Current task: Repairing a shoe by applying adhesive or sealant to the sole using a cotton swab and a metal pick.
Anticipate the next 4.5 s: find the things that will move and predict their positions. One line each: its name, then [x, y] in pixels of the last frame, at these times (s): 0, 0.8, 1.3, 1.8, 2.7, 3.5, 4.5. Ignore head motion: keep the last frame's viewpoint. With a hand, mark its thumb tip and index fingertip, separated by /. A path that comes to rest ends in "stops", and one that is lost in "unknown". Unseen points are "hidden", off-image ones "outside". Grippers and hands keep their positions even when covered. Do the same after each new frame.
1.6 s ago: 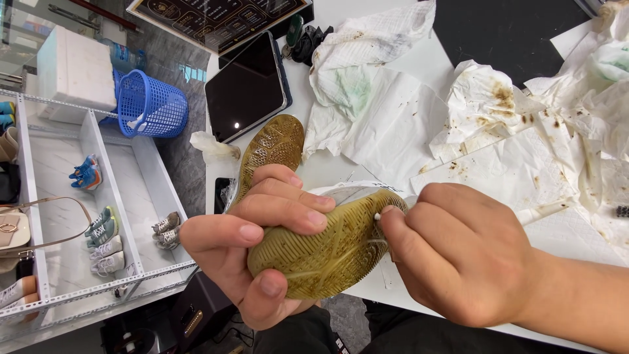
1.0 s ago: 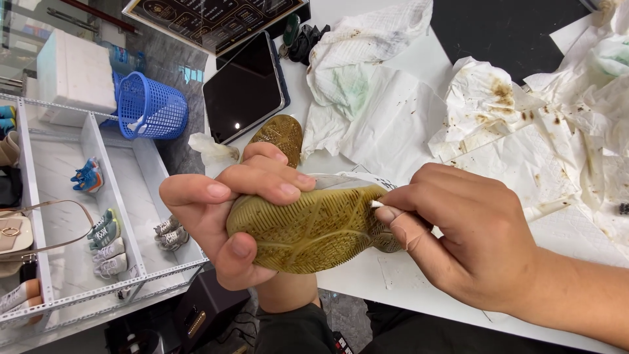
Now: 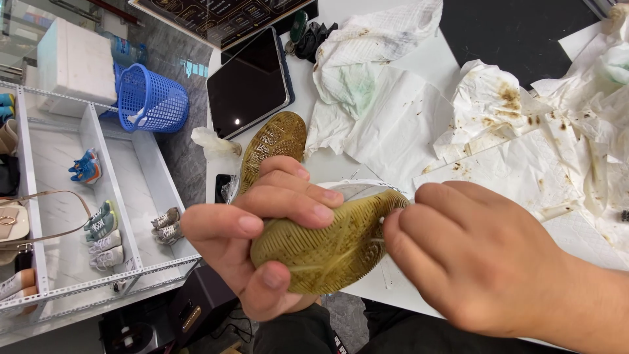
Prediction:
sneaker with amber rubber sole: [324, 241] [324, 229] [319, 224] [321, 229] [357, 237] [349, 229] [354, 241]
cotton swab: [382, 220] [424, 204] [390, 210] [406, 202] [562, 194] [603, 198] [603, 198]
thin metal pick: hidden hidden hidden hidden [563, 268] [563, 268] [601, 261]
left hand: [270, 264]/[241, 212] [247, 230]/[229, 183] [235, 219]/[226, 178] [247, 236]/[226, 186] [304, 253]/[319, 201] [309, 238]/[314, 198] [296, 247]/[265, 196]
right hand: [412, 254]/[395, 220] [402, 212]/[400, 216] [406, 222]/[394, 201] [415, 207]/[416, 190] [571, 208]/[577, 202] outside outside

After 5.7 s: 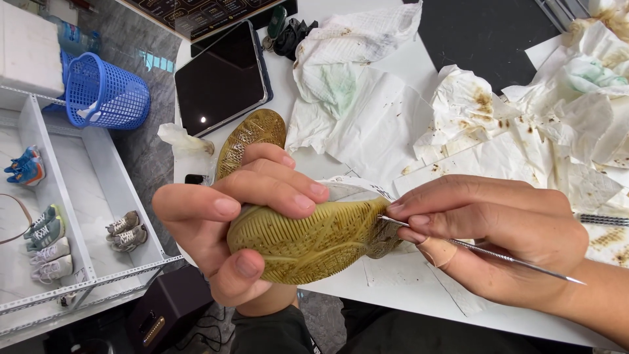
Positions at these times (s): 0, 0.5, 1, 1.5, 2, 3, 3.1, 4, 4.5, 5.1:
sneaker with amber rubber sole: [310, 238] [314, 239] [318, 244] [317, 239] [320, 241] [322, 243] [321, 243] [317, 241] [323, 247] [322, 245]
thin metal pick: [480, 250] [468, 275] [390, 235] [450, 282] [458, 280] [388, 225] [387, 224] [454, 280] [464, 279] [451, 280]
left hand: [249, 251]/[222, 193] [260, 260]/[229, 206] [261, 271]/[230, 221] [258, 256]/[227, 202] [255, 262]/[226, 206] [265, 267]/[234, 214] [266, 267]/[233, 214] [257, 257]/[226, 202] [265, 265]/[237, 212] [264, 262]/[234, 211]
right hand: [414, 234]/[422, 225] [398, 239]/[414, 231] [383, 240]/[414, 242] [391, 231]/[416, 223] [391, 224]/[416, 218] [392, 231]/[415, 240] [392, 230]/[415, 239] [396, 231]/[416, 225] [395, 241]/[412, 229] [393, 236]/[394, 217]

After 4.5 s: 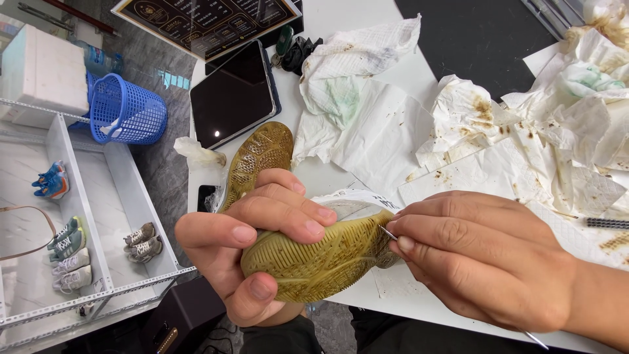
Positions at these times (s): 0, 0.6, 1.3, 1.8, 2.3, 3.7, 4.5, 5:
sneaker with amber rubber sole: [319, 256] [319, 254] [313, 244] [306, 229] [309, 234] [310, 236] [311, 234] [312, 230]
thin metal pick: [462, 286] [451, 288] [471, 269] [455, 255] [450, 273] [443, 289] [455, 227] [457, 261]
left hand: [265, 273]/[239, 223] [264, 269]/[236, 222] [253, 247]/[230, 198] [233, 230]/[213, 182] [239, 240]/[220, 190] [252, 237]/[230, 192] [258, 234]/[234, 194] [250, 233]/[228, 194]
right hand: [390, 249]/[405, 237] [390, 244]/[390, 226] [400, 238]/[416, 235] [393, 241]/[408, 235] [392, 250]/[394, 235] [375, 245]/[391, 240] [404, 229]/[397, 232] [394, 242]/[405, 240]

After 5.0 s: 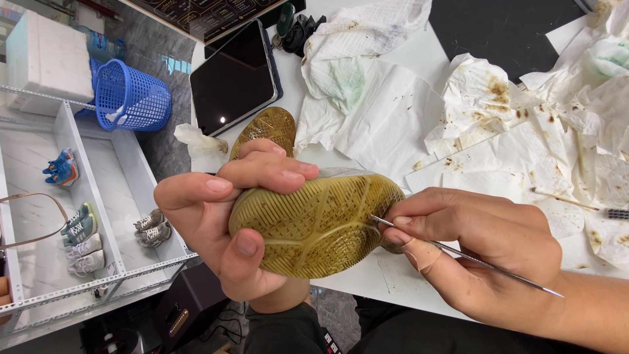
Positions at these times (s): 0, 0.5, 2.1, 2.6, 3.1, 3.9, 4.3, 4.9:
sneaker with amber rubber sole: [314, 224] [325, 228] [328, 243] [327, 241] [326, 238] [316, 242] [320, 249] [325, 249]
thin metal pick: [467, 257] [384, 226] [529, 234] [527, 230] [540, 224] [511, 253] [571, 284] [580, 251]
left hand: [249, 228]/[226, 186] [261, 235]/[238, 196] [308, 249]/[305, 216] unknown
right hand: [400, 236]/[412, 234] [392, 235]/[403, 234] [500, 236]/[509, 232] [504, 228]/[511, 224] [516, 229]/[511, 221] [542, 281]/[536, 270] [533, 272]/[531, 260] [542, 250]/[538, 244]

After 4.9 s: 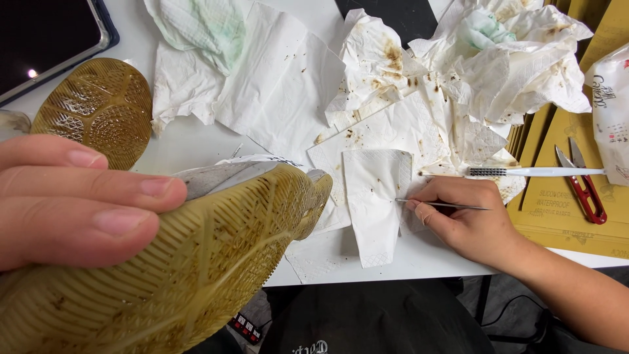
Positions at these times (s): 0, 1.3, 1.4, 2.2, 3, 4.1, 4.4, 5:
sneaker with amber rubber sole: [182, 265] [165, 271] [164, 272] [159, 275] [65, 294] [60, 313] [41, 334] [66, 307]
thin metal pick: [442, 205] [456, 201] [456, 200] [508, 192] [421, 253] outside [222, 306] [240, 282]
folded white tissue: [376, 204] [376, 204] [367, 205] [276, 283] stops
left hand: [155, 305]/[125, 215] [111, 348]/[140, 238] outside/[133, 236] [74, 287]/outside outside outside unknown
right hand: [415, 208]/[412, 203] [426, 203]/[418, 202] [426, 204]/[416, 198] [469, 195]/[460, 193] [347, 252]/[343, 237] [249, 325]/[218, 313] [260, 309]/[245, 320] [272, 301]/[262, 314]

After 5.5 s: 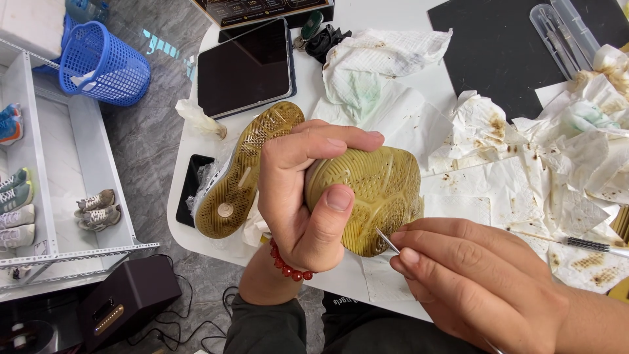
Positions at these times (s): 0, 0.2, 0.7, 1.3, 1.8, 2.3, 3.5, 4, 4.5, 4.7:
sneaker with amber rubber sole: [368, 197] [368, 199] [368, 196] [373, 200] [379, 199] [390, 201] [380, 195] [364, 171] [363, 164] [357, 160]
thin metal pick: [391, 244] [391, 244] [464, 285] [387, 245] [535, 231] [516, 243] [528, 239] [571, 237] [530, 227] [518, 229]
left hand: [340, 184]/[331, 145] [340, 184]/[330, 144] [340, 183]/[331, 140] [343, 191]/[326, 152] [339, 182]/[324, 143] [345, 216]/[330, 166] [338, 198]/[325, 155] [312, 133]/[313, 104] [315, 122]/[314, 100] [308, 118]/[310, 99]
right hand: [404, 256]/[408, 242] [402, 249]/[410, 234] [414, 252]/[408, 234] [405, 264]/[400, 259] [482, 234]/[478, 227] [489, 246]/[485, 237] [495, 234]/[493, 231] [525, 224]/[534, 222] [481, 224]/[481, 212] [468, 225]/[469, 215]

